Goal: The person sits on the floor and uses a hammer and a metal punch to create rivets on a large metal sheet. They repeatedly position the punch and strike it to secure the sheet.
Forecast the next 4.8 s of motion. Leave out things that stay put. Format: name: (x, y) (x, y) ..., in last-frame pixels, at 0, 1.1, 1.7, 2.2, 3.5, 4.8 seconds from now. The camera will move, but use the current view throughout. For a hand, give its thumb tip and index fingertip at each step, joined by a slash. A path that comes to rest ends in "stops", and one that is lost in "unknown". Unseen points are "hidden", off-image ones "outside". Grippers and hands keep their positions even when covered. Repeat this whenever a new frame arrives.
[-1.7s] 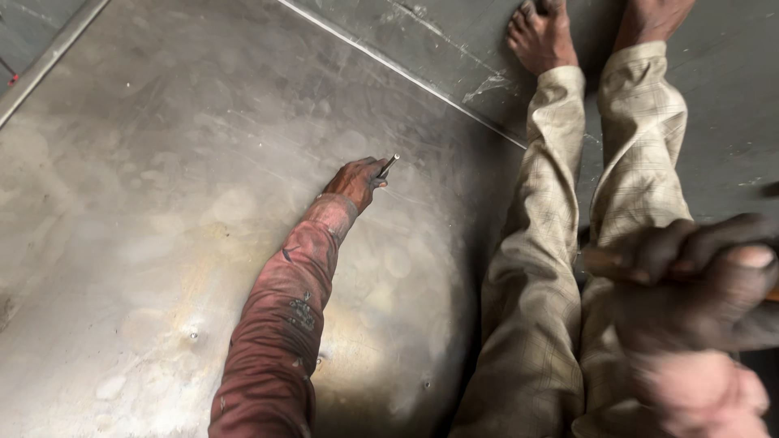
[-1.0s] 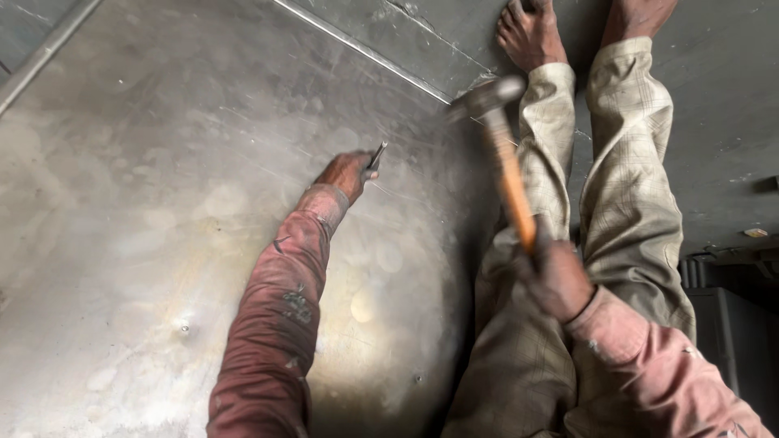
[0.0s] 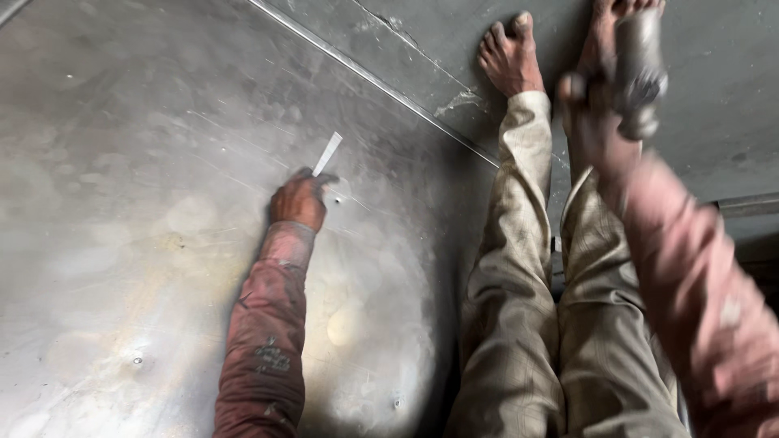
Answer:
ball-peen hammer with orange wooden handle: (633, 91) (517, 179) (515, 172) (521, 167) (517, 166) (511, 176)
left hand: (315, 191)/(332, 175) (313, 202)/(333, 195) (312, 202)/(333, 195) (313, 204)/(333, 195) (314, 205)/(334, 196) (336, 198)/(328, 187)
right hand: (557, 72)/(576, 60) (496, 206)/(498, 208) (494, 200)/(497, 202) (498, 196)/(501, 199) (494, 190)/(498, 194) (491, 207)/(497, 205)

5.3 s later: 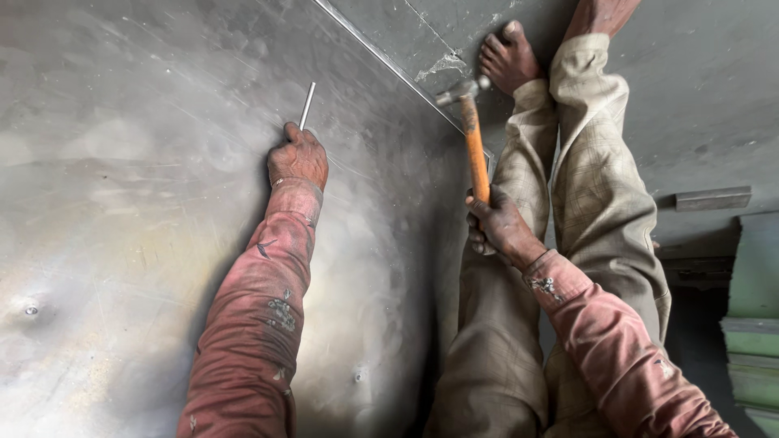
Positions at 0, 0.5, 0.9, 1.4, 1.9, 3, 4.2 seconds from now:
ball-peen hammer with orange wooden handle: (476, 161) (419, 199) (408, 201) (397, 187) (659, 251) (530, 163) (561, 225)
thin steel punch: (304, 113) (305, 112) (306, 113) (232, 68) (240, 66) (135, 18) (388, 164)
left hand: (307, 159)/(294, 143) (307, 156)/(293, 139) (307, 159)/(293, 142) (258, 119)/(238, 102) (248, 114)/(239, 98) (147, 8)/(130, 4) (395, 176)/(392, 172)
right hand: (468, 198)/(469, 198) (419, 254)/(430, 249) (415, 254)/(428, 249) (374, 227)/(400, 215) outside (428, 37)/(392, 51) (552, 273)/(555, 267)

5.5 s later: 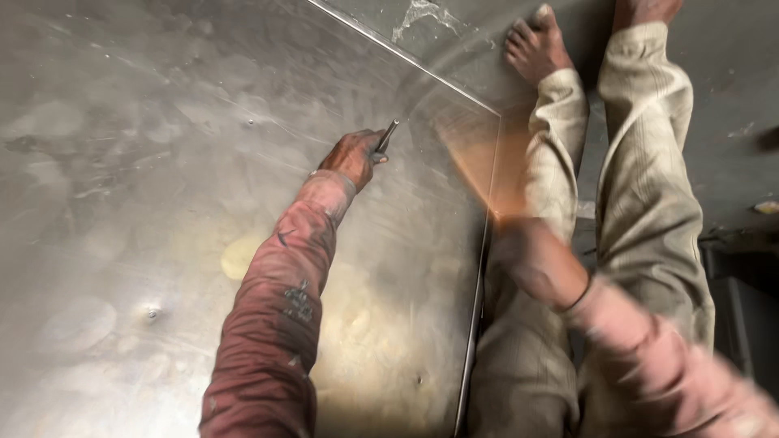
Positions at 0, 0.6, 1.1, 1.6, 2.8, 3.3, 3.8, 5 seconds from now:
ball-peen hammer with orange wooden handle: hidden (535, 157) (545, 144) (557, 145) (557, 139) (553, 137) (547, 139) (509, 148)
thin steel punch: (385, 140) (383, 135) (372, 139) (369, 131) (341, 143) (344, 144) (363, 145) (360, 141)
left hand: (381, 156)/(383, 146) (385, 150)/(379, 144) (369, 157)/(369, 147) (374, 154)/(376, 144) (339, 180)/(352, 168) (341, 179)/(355, 170) (351, 171)/(354, 165) (355, 175)/(347, 162)

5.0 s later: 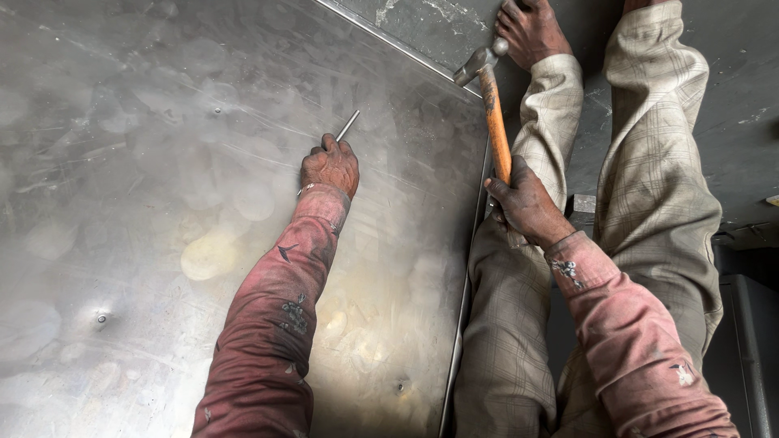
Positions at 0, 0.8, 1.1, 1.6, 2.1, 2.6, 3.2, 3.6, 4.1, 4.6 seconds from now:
ball-peen hammer with orange wooden handle: (498, 136) (427, 187) (460, 220) (390, 217) (555, 156) (546, 169) (624, 226) (600, 229) (682, 228) outside
thin steel punch: (343, 131) (289, 86) (288, 86) (289, 84) (204, 32) (367, 128) (436, 164) (448, 168) (463, 179) (457, 180)
left hand: (339, 168)/(330, 154) (311, 128)/(286, 107) (309, 132)/(291, 115) (307, 132)/(293, 114) (239, 44)/(235, 56) (381, 134)/(375, 126) (444, 178)/(441, 173) (454, 185)/(448, 178) (455, 189)/(462, 179) (453, 189)/(454, 182)
right hand: (486, 178)/(495, 166) (432, 224)/(437, 211) (433, 124)/(442, 113) (418, 248)/(428, 244) (438, 125)/(449, 138) (530, 221)/(530, 223) (610, 293)/(612, 280) (602, 305)/(608, 289) (610, 300)/(618, 262) (702, 283)/(721, 277)

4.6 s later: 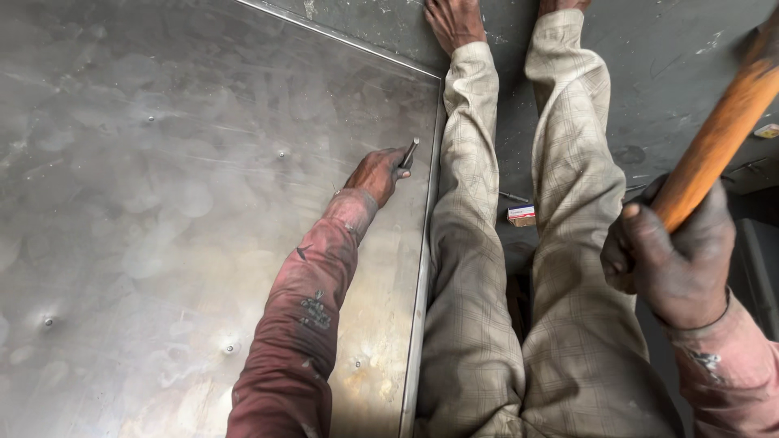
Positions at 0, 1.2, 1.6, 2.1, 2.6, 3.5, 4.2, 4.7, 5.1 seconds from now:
ball-peen hammer with orange wooden handle: (724, 131) (509, 129) (522, 125) (512, 126) (512, 124) (510, 131) (511, 175) (491, 193) (552, 188)
thin steel punch: (407, 157) (422, 192) (403, 176) (389, 138) (387, 159) (396, 158) (396, 157) (395, 154) (331, 125)
left hand: (404, 166)/(404, 159) (401, 179)/(417, 166) (407, 173)/(408, 167) (379, 165)/(382, 159) (379, 187)/(389, 187) (391, 185)/(385, 175) (391, 187)/(387, 179) (389, 186)/(385, 176) (355, 163)/(335, 147)
right hand: (629, 213)/(647, 203) (484, 174)/(492, 170) (493, 167)/(500, 164) (488, 165)/(496, 163) (486, 162)/(493, 159) (494, 174)/(505, 174) (500, 230)/(510, 224) (489, 248)/(500, 233) (487, 253)/(497, 240)

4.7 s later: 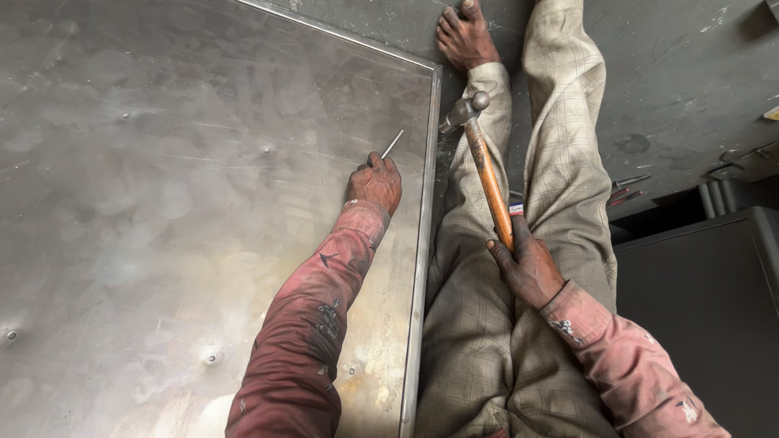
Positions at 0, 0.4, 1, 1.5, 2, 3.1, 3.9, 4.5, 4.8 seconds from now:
ball-peen hammer with orange wooden handle: (489, 185) (554, 177) (449, 232) (576, 167) (513, 175) outside (80, 110) (119, 63) outside
thin steel punch: (388, 150) (320, 121) (323, 119) (324, 114) (316, 124) outside outside outside outside
left hand: (383, 183)/(379, 173) (347, 160)/(326, 144) (346, 158)/(327, 144) (327, 145)/(331, 136) (325, 145)/(313, 125) outside outside outside outside
right hand: (490, 243)/(501, 228) (487, 249)/(497, 235) (463, 274)/(470, 251) (492, 274)/(496, 252) (533, 254)/(540, 220) outside (81, 175)/(108, 167) (119, 126)/(152, 136) (53, 84)/(88, 72)

